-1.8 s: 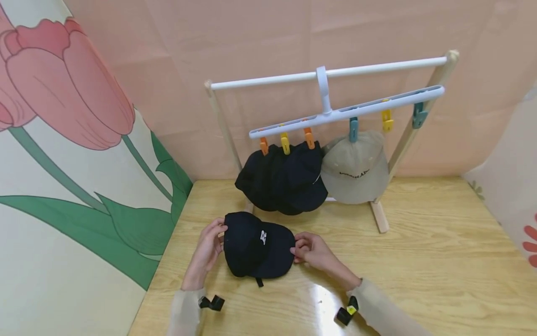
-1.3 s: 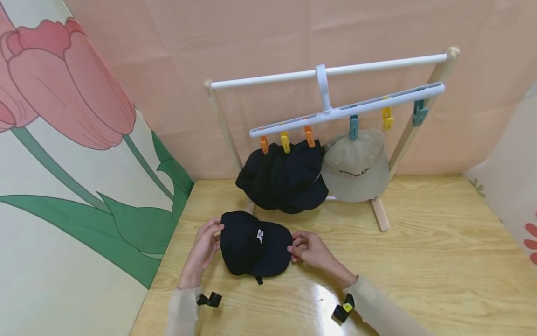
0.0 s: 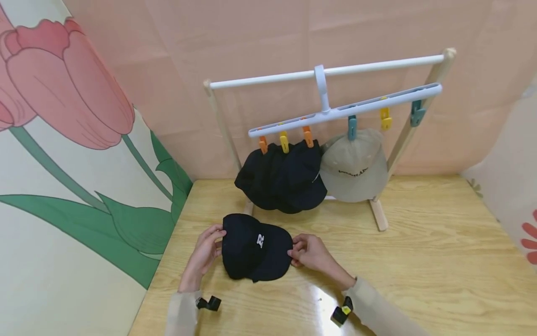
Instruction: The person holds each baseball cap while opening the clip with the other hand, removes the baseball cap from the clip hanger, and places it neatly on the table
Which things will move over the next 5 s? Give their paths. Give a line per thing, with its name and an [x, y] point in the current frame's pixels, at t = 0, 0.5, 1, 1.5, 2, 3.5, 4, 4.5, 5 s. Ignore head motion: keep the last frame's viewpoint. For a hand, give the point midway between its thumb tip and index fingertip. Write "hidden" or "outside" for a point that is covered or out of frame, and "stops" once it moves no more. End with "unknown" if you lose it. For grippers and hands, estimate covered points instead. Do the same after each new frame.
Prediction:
black baseball cap with white R logo: [255, 248] [256, 248] [255, 249] [256, 249] [255, 249] [257, 259] stops
left hand: [236, 231] [237, 233] [235, 233] [232, 232] [229, 229] [246, 223] [259, 222] [270, 215] [277, 207]
right hand: [300, 249] [301, 251] [300, 250] [300, 249] [302, 246] [323, 225] [331, 219] [339, 210] [349, 199]

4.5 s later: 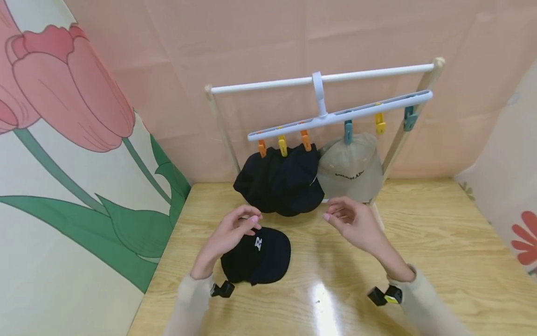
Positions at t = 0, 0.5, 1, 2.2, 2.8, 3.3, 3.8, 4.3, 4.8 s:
left hand: [269, 217] [276, 209] [287, 203] [303, 187] [311, 180] [321, 177] [330, 171] [335, 155] [343, 146]
right hand: [336, 211] [346, 200] [355, 188] [364, 161] [366, 142] [364, 133] [359, 128] stops

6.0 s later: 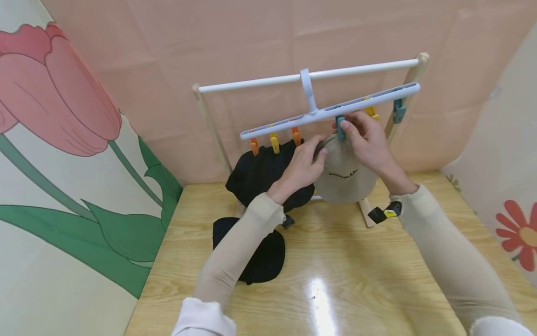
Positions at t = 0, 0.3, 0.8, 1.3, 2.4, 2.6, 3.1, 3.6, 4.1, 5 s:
beige baseball cap with lettering: [344, 172] [345, 173] [346, 176] [343, 180] [341, 181] [341, 181] [340, 181] stops

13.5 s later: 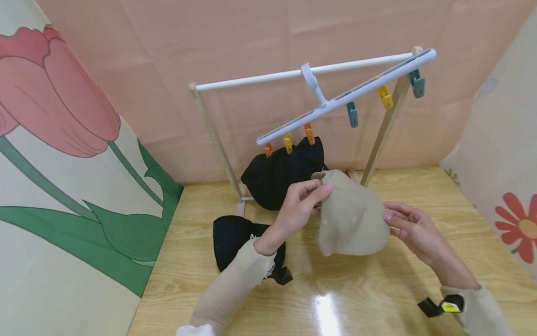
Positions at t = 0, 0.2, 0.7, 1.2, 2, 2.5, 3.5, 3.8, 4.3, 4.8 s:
beige baseball cap with lettering: [351, 216] [348, 218] [337, 225] [327, 230] [311, 236] [302, 239] [292, 241] [288, 240] [283, 239] [278, 239]
left hand: [338, 196] [335, 199] [317, 207] [303, 212] [288, 218] [281, 217] [268, 219] [266, 218] [261, 217] [256, 218]
right hand: [394, 212] [390, 213] [381, 216] [371, 220] [356, 225] [347, 229] [336, 230] [333, 228] [329, 227] [323, 226]

